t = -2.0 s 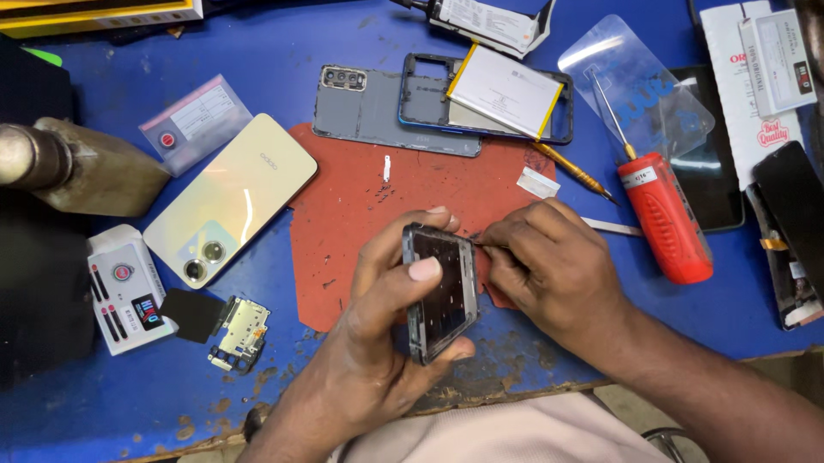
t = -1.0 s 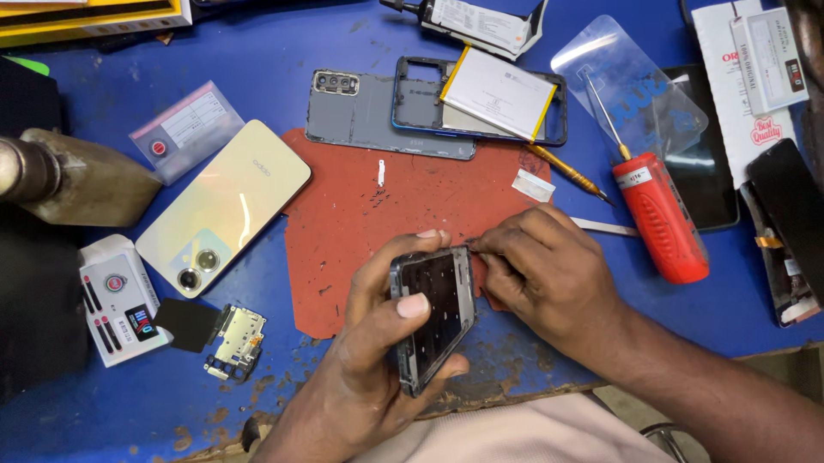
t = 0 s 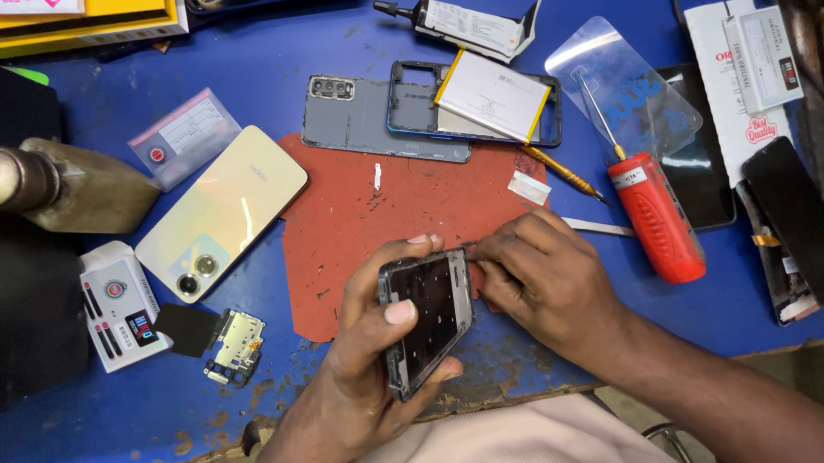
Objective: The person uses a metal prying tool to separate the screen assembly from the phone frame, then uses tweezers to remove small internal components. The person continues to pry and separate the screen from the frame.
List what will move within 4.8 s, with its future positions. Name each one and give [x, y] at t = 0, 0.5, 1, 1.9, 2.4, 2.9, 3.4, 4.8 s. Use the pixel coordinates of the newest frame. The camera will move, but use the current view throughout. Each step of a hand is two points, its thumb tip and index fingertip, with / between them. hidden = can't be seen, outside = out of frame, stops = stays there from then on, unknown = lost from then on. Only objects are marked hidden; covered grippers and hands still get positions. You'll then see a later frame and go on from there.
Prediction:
black and silver phone frame: [427, 319] [409, 301] [409, 296] [412, 280] [410, 275] [400, 270] [401, 262] [394, 254]
small metal prying blade: [465, 252] [457, 236] [457, 235] [459, 220] [458, 223] [455, 249] [458, 245] [457, 252]
left hand: [463, 360]/[414, 308] [447, 342]/[392, 289] [448, 341]/[393, 284] [451, 326]/[399, 264] [450, 320]/[395, 259] [443, 317]/[384, 251] [442, 311]/[384, 245] [437, 301]/[372, 241]
right hand: [477, 270]/[481, 248] [471, 253]/[473, 233] [469, 249]/[471, 228] [472, 238]/[473, 219] [470, 238]/[471, 217] [469, 256]/[465, 237] [471, 251]/[467, 234] [468, 261]/[467, 243]

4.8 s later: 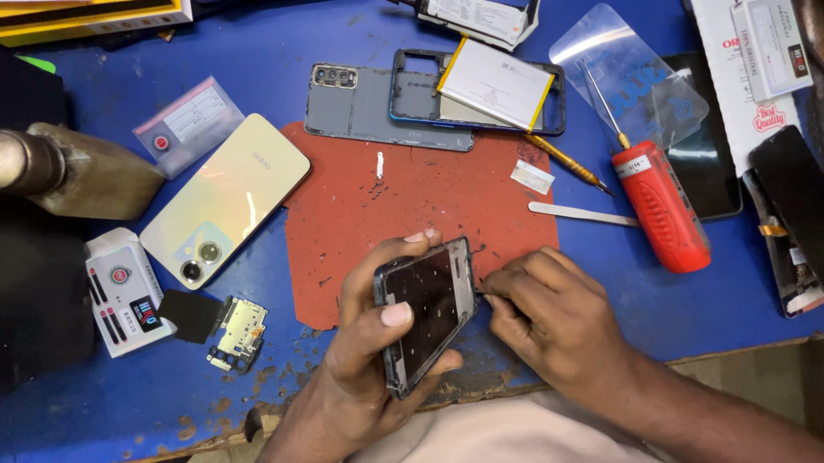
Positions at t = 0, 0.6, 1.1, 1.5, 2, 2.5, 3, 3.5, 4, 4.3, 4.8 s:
black and silver phone frame: [425, 311] [417, 302] [410, 308] [411, 304] [407, 308] [411, 317] [422, 335] [398, 299] [346, 267] [344, 190] [344, 135]
small metal prying blade: [480, 293] [475, 290] [472, 293] [473, 293] [471, 295] [472, 295] [472, 303] [483, 266] [495, 225] [448, 206] [428, 196]
left hand: [464, 353]/[410, 309] [458, 348]/[401, 302] [452, 355]/[392, 315] [455, 354]/[395, 318] [449, 356]/[385, 323] [453, 362]/[396, 342] [432, 407]/[419, 369] [435, 348]/[381, 364] [382, 317]/[260, 220] [345, 220]/[280, 90] [337, 131]/[285, 38]
right hand: [491, 302]/[492, 286] [489, 301]/[489, 282] [483, 309]/[483, 287] [487, 306]/[486, 286] [485, 307]/[485, 286] [486, 307]/[486, 287] [489, 317]/[487, 297] [535, 274]/[498, 237] [516, 231]/[505, 212] [469, 219]/[459, 204] [442, 205]/[441, 188]

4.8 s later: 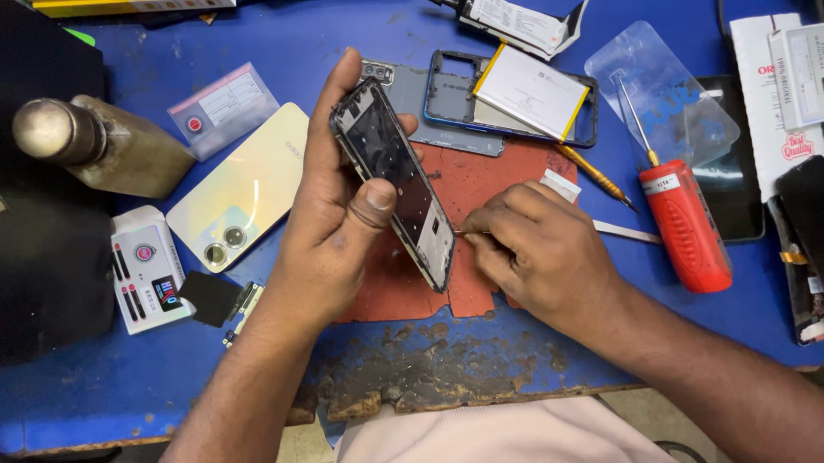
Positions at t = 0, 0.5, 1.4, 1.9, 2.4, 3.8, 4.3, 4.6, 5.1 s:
black and silver phone frame: [393, 180] [388, 185] [420, 239] [406, 274] [425, 317] [436, 339] [449, 364] [479, 348] [460, 317]
small metal prying blade: [460, 233] [459, 233] [465, 239] [459, 252] [460, 274] [469, 288] [471, 334] [483, 304] [503, 251]
left hand: [392, 184]/[339, 74] [386, 197]/[337, 78] [452, 311]/[403, 191] [434, 345]/[387, 240] [464, 367]/[428, 310] [481, 384]/[443, 337] [482, 389]/[466, 388] [499, 409]/[502, 434] [496, 377]/[463, 378]
right hand: [473, 243]/[474, 226] [470, 244]/[468, 226] [478, 255]/[477, 235] [472, 266]/[471, 247] [472, 290]/[471, 270] [482, 302]/[482, 285] [484, 348]/[486, 333] [541, 268]/[536, 253] [513, 263]/[515, 247]

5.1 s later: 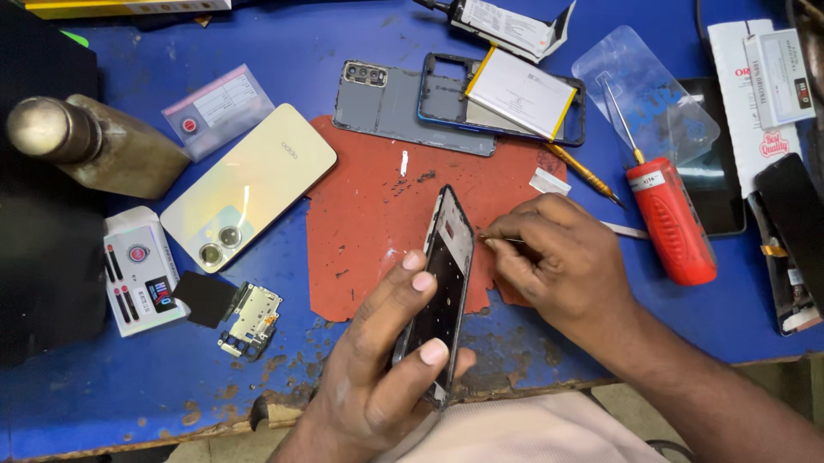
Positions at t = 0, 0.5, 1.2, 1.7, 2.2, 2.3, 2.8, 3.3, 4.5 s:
black and silver phone frame: [438, 293] [444, 292] [449, 302] [450, 302] [450, 308] [451, 307] [451, 313] [454, 317] [456, 329]
small metal prying blade: [483, 235] [472, 233] [469, 240] [468, 238] [467, 244] [468, 241] [467, 249] [470, 246] [469, 261]
left hand: [475, 355]/[438, 347] [466, 355]/[453, 368] [461, 360]/[468, 385] [464, 378]/[467, 389] [463, 382]/[464, 387] [464, 383]/[464, 387] [469, 388]/[464, 389] [469, 389]/[463, 392] [472, 402]/[462, 407]
right hand: [493, 247]/[494, 231] [482, 243]/[483, 229] [480, 249]/[480, 236] [480, 248]/[480, 234] [479, 253]/[481, 237] [481, 251]/[482, 236] [478, 259]/[478, 243] [480, 259]/[481, 244] [479, 270]/[479, 254]

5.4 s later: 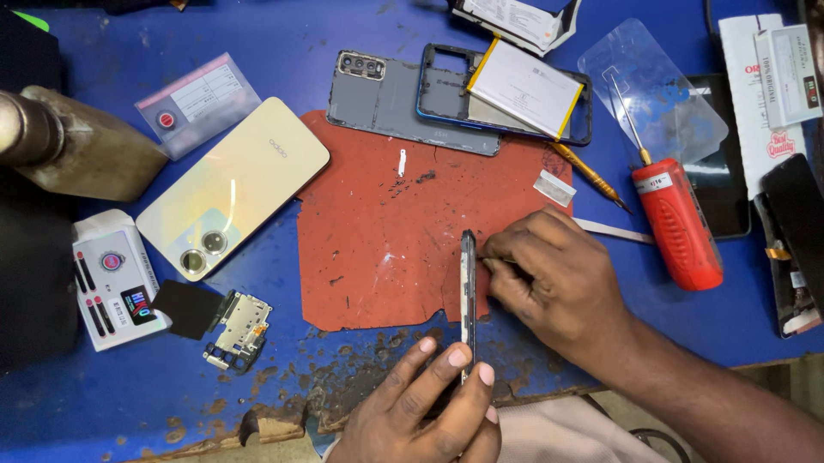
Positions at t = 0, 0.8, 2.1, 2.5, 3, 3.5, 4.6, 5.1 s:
black and silver phone frame: [469, 327] [468, 329] [469, 331] [469, 333] [456, 319] [405, 285] [417, 274] [417, 274]
small metal prying blade: [482, 257] [482, 262] [483, 265] [485, 274] [501, 255] [544, 339] [599, 327] hidden
flat metal tweezers: [612, 231] [612, 231] [612, 231] [612, 231] [612, 231] [612, 231] [640, 304] [603, 320]
left hand: [484, 400]/[478, 407] [485, 403]/[480, 408] [487, 409]/[480, 415] [484, 407]/[484, 418] [475, 401]/[460, 406] [401, 373]/[361, 290] [591, 337]/[587, 328] [603, 347]/[594, 336]
right hand: [491, 265]/[494, 249] [491, 267]/[495, 255] [493, 272]/[496, 257] [495, 281]/[497, 265] [520, 261]/[518, 247] [563, 351]/[558, 330] [649, 323]/[618, 278] [613, 344]/[585, 293]

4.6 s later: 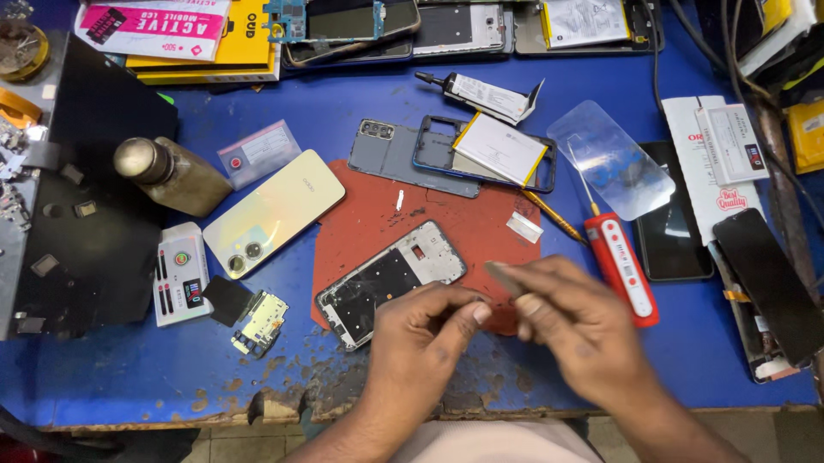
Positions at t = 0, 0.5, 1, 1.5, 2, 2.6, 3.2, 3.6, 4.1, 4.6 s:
black and silver phone frame: [390, 283] [390, 283] [390, 283] [390, 283] [390, 283] [390, 283] [420, 287] [424, 292] stops
small metal prying blade: [489, 304] hidden hidden hidden [448, 306] [480, 259] [461, 237] [436, 228] [427, 209] [426, 209]
flat metal tweezers: [507, 280] [481, 290] [491, 303] [538, 331] [524, 245] [501, 237] hidden hidden hidden hidden
left hand: [480, 309]/[483, 306] [484, 314]/[482, 308] [484, 312]/[483, 312] [510, 356]/[503, 356] [439, 302]/[438, 296] [295, 304]/[286, 264] [379, 340]/[386, 310] [419, 361]/[416, 299] [421, 352]/[413, 288] [418, 350]/[407, 292]
right hand: [524, 301]/[504, 267] [495, 315]/[477, 275] [513, 323]/[501, 297] [550, 350]/[537, 376] [542, 275]/[540, 244] [496, 278]/[490, 252] [474, 254]/[468, 234] [450, 234]/[446, 219] [434, 218]/[436, 207] [434, 217]/[435, 205]

